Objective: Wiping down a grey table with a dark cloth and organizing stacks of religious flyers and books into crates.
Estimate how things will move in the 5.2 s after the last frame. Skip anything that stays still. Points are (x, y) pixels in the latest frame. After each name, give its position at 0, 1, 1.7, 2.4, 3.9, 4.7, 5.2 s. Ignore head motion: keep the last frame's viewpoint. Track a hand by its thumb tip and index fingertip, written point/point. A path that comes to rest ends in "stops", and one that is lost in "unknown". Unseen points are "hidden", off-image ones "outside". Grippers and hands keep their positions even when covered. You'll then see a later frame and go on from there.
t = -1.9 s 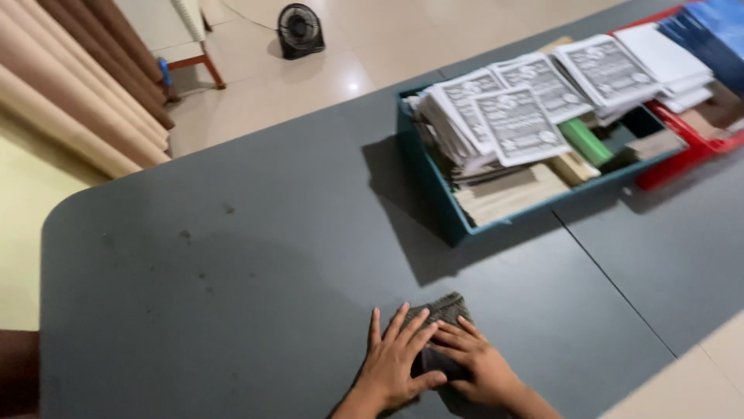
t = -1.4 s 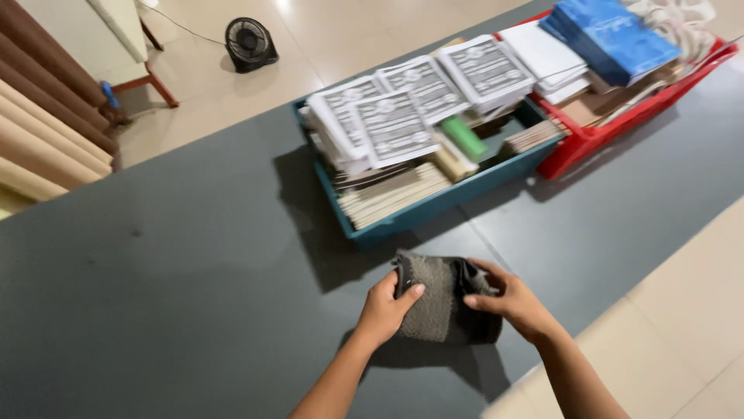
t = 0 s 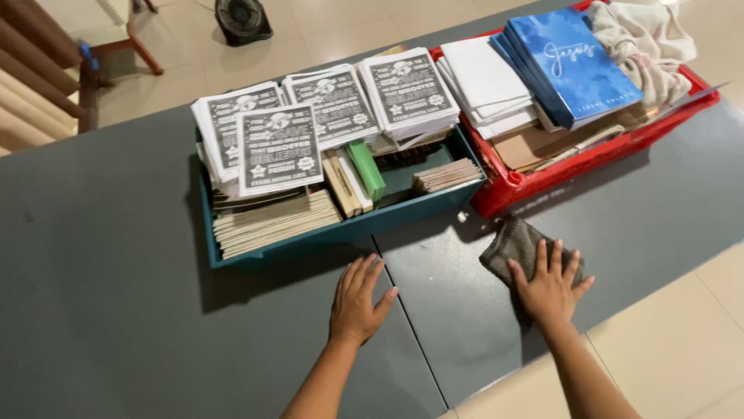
dark grey cloth: (523, 256) (232, 365) (264, 352) (266, 335) (92, 370) (17, 413) (21, 371)
left hand: (396, 290)/(380, 261) (201, 368)/(173, 325) (232, 355)/(235, 316) (236, 332)/(231, 301) (96, 410)/(102, 372) outside outside
right hand: (512, 262)/(545, 240) (269, 361)/(288, 313) (289, 336)/(323, 302) (279, 339)/(302, 311) (102, 403)/(94, 370) (20, 407)/(6, 361) outside

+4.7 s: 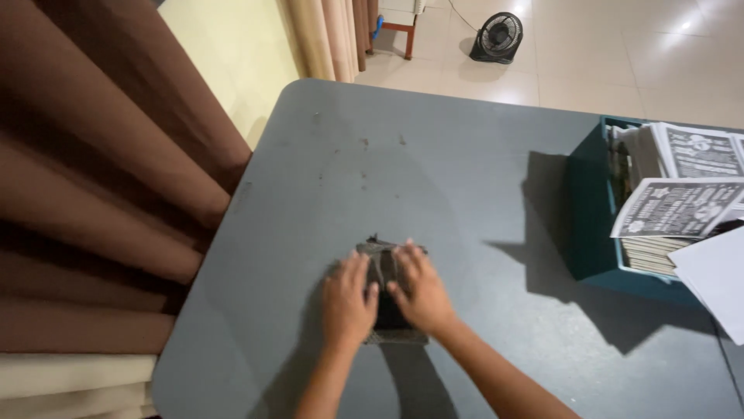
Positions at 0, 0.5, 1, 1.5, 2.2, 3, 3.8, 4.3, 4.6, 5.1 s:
dark grey cloth: (391, 289) (389, 261) (365, 222) (327, 222) (349, 214) (363, 203) (433, 209) (518, 320) (648, 375) (605, 376)
black-and-white printed flyer: (715, 277) (715, 277) (715, 277) (715, 277) (715, 277) (715, 277) (715, 277) (715, 277) (715, 277) (701, 244)
left hand: (375, 287)/(360, 257) (354, 268)/(356, 245) (337, 252)/(314, 228) (330, 248)/(301, 223) (342, 246)/(310, 219) (341, 247)/(308, 219) (358, 260)/(339, 236) (502, 315)/(500, 280) (554, 345)/(559, 316) (702, 293)/(736, 261)
right hand: (392, 285)/(399, 248) (362, 275)/(371, 238) (327, 243)/(334, 206) (315, 251)/(305, 213) (339, 234)/(327, 202) (344, 214)/(349, 186) (414, 219)/(420, 195) (507, 333)/(514, 301) (625, 362)/(661, 338) (706, 288)/(693, 288)

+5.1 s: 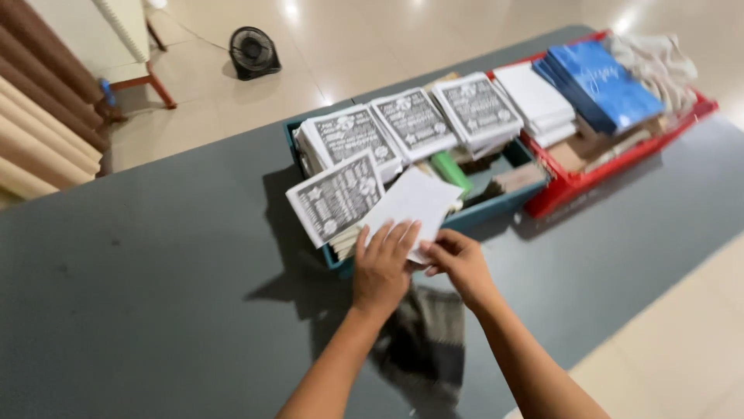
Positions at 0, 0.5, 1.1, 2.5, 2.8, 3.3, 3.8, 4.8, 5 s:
black-and-white printed flyer: (337, 197) (353, 208) (374, 208) (382, 147) (377, 145) (371, 139) (371, 139) (371, 139) (367, 146)
black-and-white printed flyer: (409, 211) (378, 182) (383, 194) (498, 152) (459, 126) (434, 114) stops
left hand: (415, 259)/(415, 225) (343, 217)/(341, 199) (357, 212)/(293, 182) (433, 167)/(411, 130) (407, 187)/(396, 156) (388, 170)/(363, 145) (407, 188)/(396, 172) (397, 181)/(385, 167) (334, 163)/(315, 153)
right hand: (428, 245)/(425, 246) (389, 203)/(408, 169) (401, 213)/(420, 170) (515, 184)/(504, 183) (465, 162)/(456, 157) (456, 166)/(443, 185) (451, 191)/(447, 184) (460, 187)/(466, 167) (419, 177)/(415, 155)

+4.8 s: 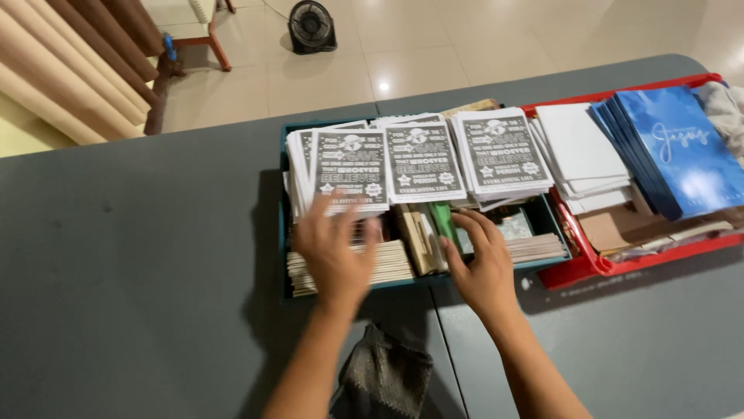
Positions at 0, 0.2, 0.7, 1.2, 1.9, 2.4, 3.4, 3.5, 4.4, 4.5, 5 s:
dark grey cloth: (384, 375) (384, 375) (384, 375) (384, 375) (384, 375) (384, 375) (384, 375) (384, 375) (384, 375) (384, 375) (413, 346)
black-and-white printed flyer: (350, 169) (351, 170) (346, 166) (340, 162) (340, 162) (340, 162) (348, 146) (365, 154) (346, 159) stops
left hand: (371, 220)/(358, 202) (308, 186)/(291, 170) (338, 179)/(312, 169) (383, 194)/(358, 162) (384, 194)/(361, 161) (388, 201)/(365, 159) (377, 178)/(359, 150) (396, 190)/(381, 156) (406, 253)/(384, 181) (414, 293)/(398, 230) (361, 361)/(360, 327)
right hand: (444, 238)/(455, 216) (400, 218)/(398, 192) (379, 185)/(369, 168) (400, 208)/(403, 159) (402, 209)/(396, 163) (405, 212)/(397, 164) (403, 212)/(398, 164) (404, 210)/(403, 162) (401, 261)/(405, 194) (409, 300)/(402, 239) (377, 374)/(404, 324)

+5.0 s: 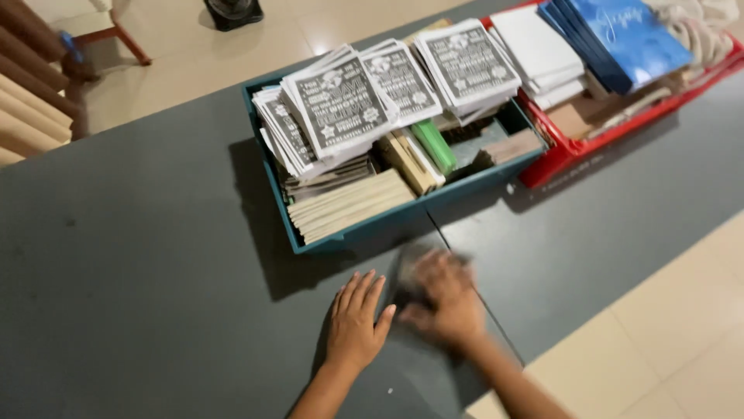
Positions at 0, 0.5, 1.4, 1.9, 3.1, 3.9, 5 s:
dark grey cloth: (430, 285) (468, 289) (728, 160) outside outside outside (715, 23)
left hand: (390, 305)/(381, 276) (446, 325)/(438, 285) (698, 168)/(698, 145) (731, 140)/(731, 103) outside (730, 134)/(724, 110) (735, 45)/(706, 40)
right hand: (405, 315)/(421, 264) (442, 308)/(460, 277) (704, 156)/(728, 138) (721, 105)/outside (722, 126)/(736, 100) (724, 93)/(722, 68) (709, 44)/(694, 22)

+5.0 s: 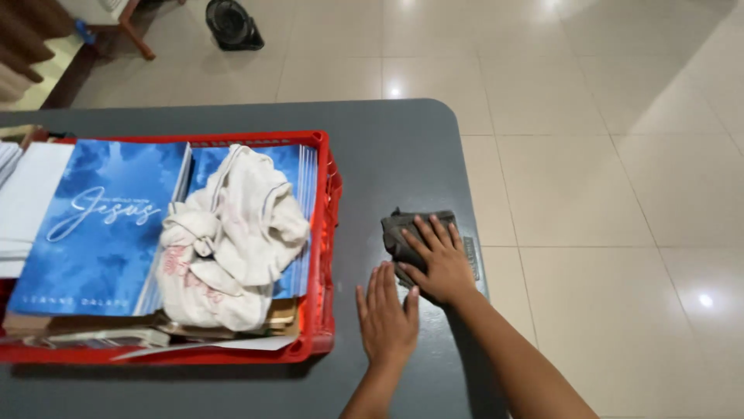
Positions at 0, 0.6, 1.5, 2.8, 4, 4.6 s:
dark grey cloth: (418, 244) (436, 201) (390, 261) (384, 314) (417, 150) (346, 124)
left hand: (413, 288)/(385, 263) (418, 281)/(388, 259) (416, 280)/(371, 254) (446, 343)/(391, 325) (411, 161)/(365, 160) (369, 161)/(345, 148)
right hand: (402, 267)/(404, 229) (421, 223)/(419, 194) (401, 282)/(380, 262) (402, 349)/(376, 316) (437, 123)/(416, 111) (352, 149)/(333, 120)

